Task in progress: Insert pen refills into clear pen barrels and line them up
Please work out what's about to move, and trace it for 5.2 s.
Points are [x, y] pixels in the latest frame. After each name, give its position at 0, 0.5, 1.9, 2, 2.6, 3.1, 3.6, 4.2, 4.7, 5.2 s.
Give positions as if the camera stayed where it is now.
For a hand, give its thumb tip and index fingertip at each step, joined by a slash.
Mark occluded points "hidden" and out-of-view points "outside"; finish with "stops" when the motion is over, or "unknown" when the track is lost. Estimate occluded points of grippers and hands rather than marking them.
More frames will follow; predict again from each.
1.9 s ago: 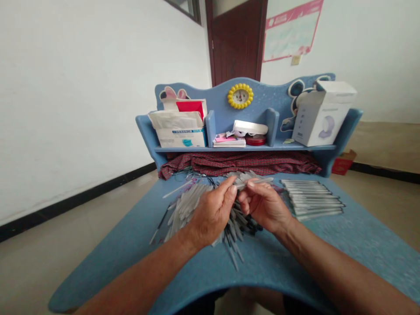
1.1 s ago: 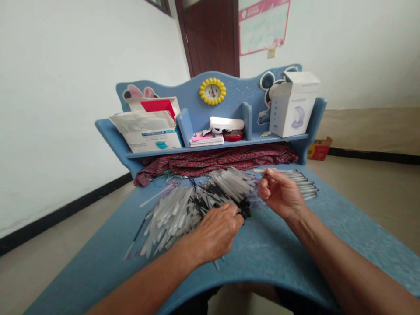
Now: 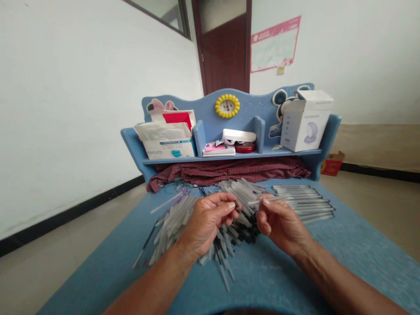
clear pen barrel: [266, 200] [262, 201] [261, 203] [261, 203] [262, 203] [262, 203] [263, 205] [263, 205] [272, 197] [255, 204]
small black pen tip: [237, 206] [239, 204] [239, 210] [240, 210] [242, 209] [241, 210] [243, 215] [244, 216] [249, 218] hidden
left hand: [237, 205]/[238, 201] [240, 206]/[240, 203] [238, 214]/[241, 213] [239, 214]/[241, 213] [242, 209]/[244, 216] [243, 209]/[243, 225] [244, 213]/[242, 226] [243, 217]/[243, 223] [248, 228]/[245, 231] [199, 227]/[199, 233]
right hand: [262, 200]/[261, 204] [258, 202]/[255, 203] [255, 204]/[254, 209] [255, 203]/[256, 213] [258, 199]/[261, 215] [256, 200]/[261, 217] [254, 203]/[261, 221] [254, 203]/[260, 220] [259, 202]/[258, 205] [253, 217]/[253, 208]

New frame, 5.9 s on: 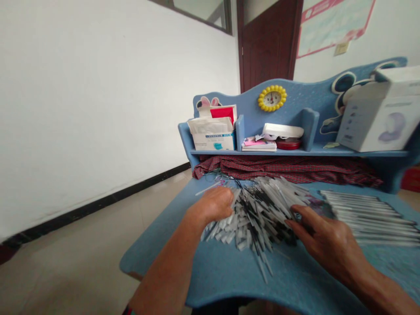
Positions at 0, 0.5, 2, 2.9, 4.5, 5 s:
clear pen barrel: [291, 203] [284, 212] [271, 223] [273, 225] [274, 225] [350, 210]
clear pen cap: hidden hidden [252, 210] [254, 214] [258, 216] [323, 206]
left hand: [227, 212]/[228, 216] [228, 222]/[235, 217] [246, 216]/[253, 202] [255, 215]/[252, 205] [255, 210]/[250, 223] [240, 203]/[237, 213]
right hand: [291, 221]/[291, 213] [288, 226]/[284, 218] [284, 230]/[276, 225] [285, 236]/[276, 229] [279, 234]/[278, 238] [361, 212]/[362, 220]

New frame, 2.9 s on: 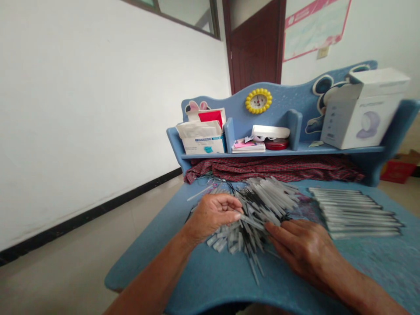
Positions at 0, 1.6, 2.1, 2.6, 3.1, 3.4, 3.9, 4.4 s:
clear pen barrel: [262, 227] [264, 227] [336, 207] hidden hidden hidden hidden hidden
clear pen cap: [243, 218] [247, 219] [311, 204] hidden hidden hidden hidden hidden
left hand: [243, 218]/[241, 209] [245, 213]/[240, 226] [230, 207]/[228, 217] [230, 214]/[226, 224] [234, 221]/[230, 231] [234, 220]/[232, 229] [231, 213]/[231, 220] [245, 213]/[246, 218]
right hand: [274, 237]/[266, 231] [269, 236]/[268, 240] [345, 208]/[346, 215] unknown

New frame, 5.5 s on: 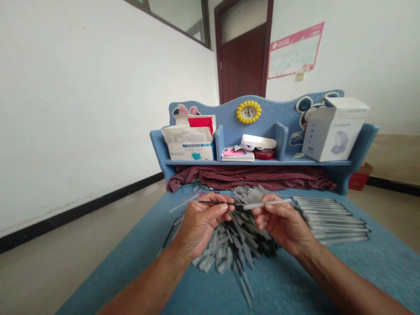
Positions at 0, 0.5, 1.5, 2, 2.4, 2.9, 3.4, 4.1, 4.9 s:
clear pen barrel: [267, 204] [267, 203] [305, 173] [338, 161] [351, 161] [295, 184] [273, 202] stops
black pen refill: [220, 203] [223, 204] [276, 161] [316, 143] hidden hidden hidden hidden hidden
small black pen tip: hidden hidden hidden hidden hidden [258, 207] [244, 203] stops
left hand: [230, 208]/[226, 204] [233, 209]/[230, 205] [249, 209]/[249, 206] [262, 246]/[261, 247] [263, 243]/[261, 249] [259, 206]/[258, 208] [246, 203]/[245, 200] stops
right hand: [264, 207]/[265, 204] [264, 207]/[265, 203] [310, 177]/[312, 176] [346, 169]/[347, 166] [358, 167]/[360, 165] [296, 187]/[295, 185] [273, 203]/[271, 200] [269, 204]/[268, 199] [266, 205]/[266, 202]

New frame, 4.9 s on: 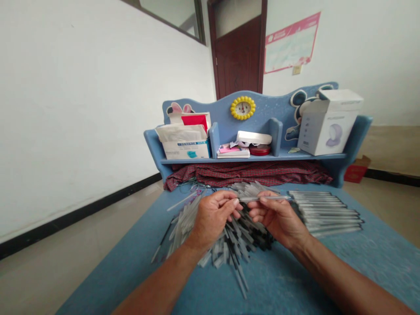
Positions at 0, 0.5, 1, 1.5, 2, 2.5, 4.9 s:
clear pen barrel: [265, 199] [264, 198] [264, 197] [265, 198] [266, 197] [268, 199] [251, 217]
small black pen tip: [239, 201] [241, 204] [241, 204] [241, 206] [243, 206] [250, 208] hidden
left hand: [238, 201]/[238, 200] [243, 209]/[244, 205] [245, 211]/[244, 206] [248, 213]/[244, 208] [251, 210]/[246, 216] [250, 210]/[245, 220] [214, 243]/[210, 235]
right hand: [259, 201]/[260, 198] [259, 196]/[259, 205] [260, 194]/[261, 205] [260, 194]/[261, 208] [260, 194]/[262, 208] [260, 195]/[264, 210] [253, 235]/[254, 236]

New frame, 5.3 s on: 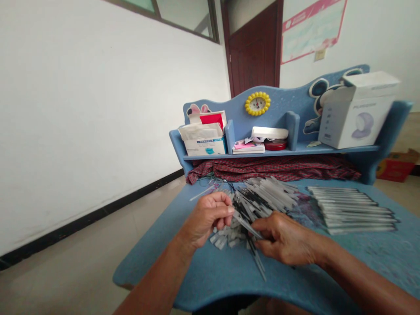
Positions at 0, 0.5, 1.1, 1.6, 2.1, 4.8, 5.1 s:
clear pen barrel: [253, 231] [254, 228] [253, 220] [251, 221] [278, 207] hidden hidden
clear pen cap: [236, 215] [238, 213] [242, 207] [242, 210] [261, 205] hidden hidden
left hand: [236, 211]/[231, 207] [239, 209]/[235, 205] [243, 202]/[241, 202] [243, 206]/[241, 207] [243, 201]/[246, 200] unknown
right hand: [262, 246]/[272, 247] [262, 240]/[272, 244] [254, 229]/[265, 237] [253, 230]/[263, 237] [289, 211]/[287, 211] [249, 213]/[252, 213] [246, 213]/[251, 216]

